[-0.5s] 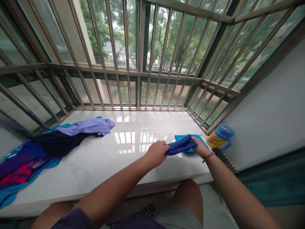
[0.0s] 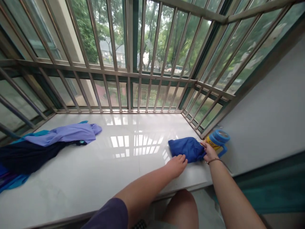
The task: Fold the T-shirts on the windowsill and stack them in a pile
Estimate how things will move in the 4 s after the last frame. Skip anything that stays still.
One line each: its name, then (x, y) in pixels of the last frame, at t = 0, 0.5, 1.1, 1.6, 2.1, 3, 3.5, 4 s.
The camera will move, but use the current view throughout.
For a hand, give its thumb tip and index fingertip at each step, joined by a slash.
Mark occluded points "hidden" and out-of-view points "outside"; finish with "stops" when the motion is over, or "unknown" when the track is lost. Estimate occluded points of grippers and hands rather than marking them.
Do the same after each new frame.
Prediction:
dark blue folded T-shirt: (187, 149) (185, 155) (181, 151) (187, 149) (182, 156) (178, 156) (175, 152) (171, 144)
left hand: (184, 165)/(187, 159) (144, 188)/(149, 175) (123, 190)/(129, 179) stops
right hand: (199, 140)/(198, 142) (181, 145)/(184, 142) (192, 139)/(194, 138) (188, 138)/(186, 136) (182, 141)/(182, 139) (171, 146)/(174, 145) (199, 147)/(196, 144) (202, 152)/(199, 148)

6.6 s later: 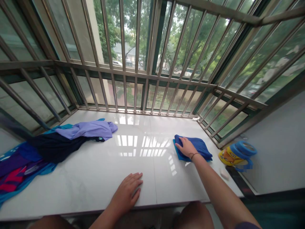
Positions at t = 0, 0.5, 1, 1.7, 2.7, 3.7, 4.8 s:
dark blue folded T-shirt: (194, 148) (199, 154) (217, 179) stops
lavender printed T-shirt: (90, 130) (90, 130) (90, 130) hidden (154, 199) (140, 197) (107, 187)
left hand: (137, 189)/(143, 184) (137, 189)/(143, 184) (125, 177)/(130, 173) unknown
right hand: (177, 143)/(180, 138) (184, 152)/(179, 146) (172, 168)/(173, 160) (166, 178)/(167, 168) (163, 173)/(150, 179) (174, 166)/(166, 164) (182, 176)/(183, 180)

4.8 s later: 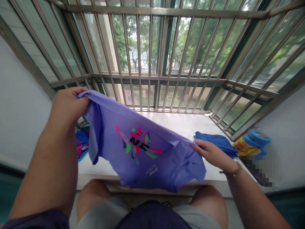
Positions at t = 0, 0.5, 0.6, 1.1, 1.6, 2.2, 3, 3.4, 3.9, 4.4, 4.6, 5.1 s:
lavender printed T-shirt: (141, 148) (152, 156) (153, 157) (160, 162) (153, 160) (152, 161) stops

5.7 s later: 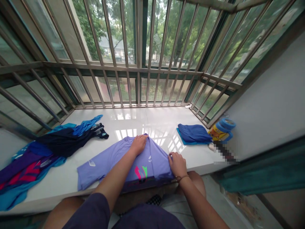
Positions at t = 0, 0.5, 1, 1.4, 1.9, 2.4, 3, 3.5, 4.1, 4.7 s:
lavender printed T-shirt: (136, 162) (135, 162) (136, 161) (134, 162) (135, 161) (138, 159) (143, 157) (143, 157) (148, 154) (146, 155)
left hand: (146, 140)/(149, 136) (148, 142)/(150, 136) (149, 141)/(152, 137) (146, 148)/(150, 143) (122, 169)/(126, 160) (124, 165)/(128, 157) (121, 146)/(121, 141) (103, 147)/(102, 151) (126, 164)/(126, 159) (105, 163)/(105, 168)
right hand: (169, 156)/(170, 156) (163, 159)/(161, 153) (162, 162)/(162, 152) (162, 161)/(163, 151) (163, 161)/(163, 151) (167, 154)/(169, 156) (167, 139)/(169, 140) (148, 160)/(147, 156) stops

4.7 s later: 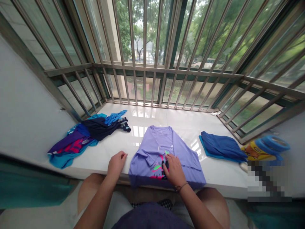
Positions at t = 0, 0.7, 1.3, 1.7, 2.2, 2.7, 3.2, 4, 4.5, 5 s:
left hand: (126, 154)/(126, 158) (131, 146)/(131, 147) (133, 166)/(131, 170) (130, 168)/(129, 171) (122, 166)/(121, 171) (133, 153)/(135, 151) (135, 157)/(136, 149) (145, 144)/(145, 147) (159, 160)/(162, 158) (147, 164)/(147, 156)
right hand: (164, 164)/(164, 157) (164, 164)/(164, 158) (164, 164)/(164, 158) (164, 164)/(164, 158) (164, 164)/(164, 158) (164, 164)/(164, 158) (163, 162)/(162, 156) (161, 159)/(159, 153) (165, 160)/(163, 149) (167, 161)/(163, 155)

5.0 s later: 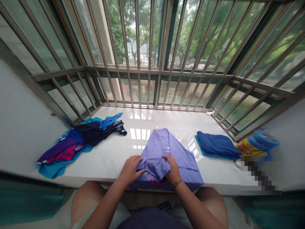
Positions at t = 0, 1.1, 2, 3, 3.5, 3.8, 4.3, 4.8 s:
lavender printed T-shirt: (164, 158) (158, 161) (157, 162) (158, 160) (159, 160) (160, 160) (158, 161) (158, 160)
left hand: (144, 168)/(144, 159) (131, 160)/(133, 160) (134, 153)/(133, 154) (149, 163)/(147, 162) (148, 168)/(149, 166) (140, 154)/(141, 152) (134, 150)/(133, 154) (135, 149)/(134, 150)
right hand: (164, 163)/(161, 158) (153, 129)/(154, 131) (147, 130)/(148, 126) (151, 131)/(147, 127) (154, 131)/(150, 133) (154, 131)/(151, 133) (153, 130)/(150, 130) (149, 133)/(147, 132)

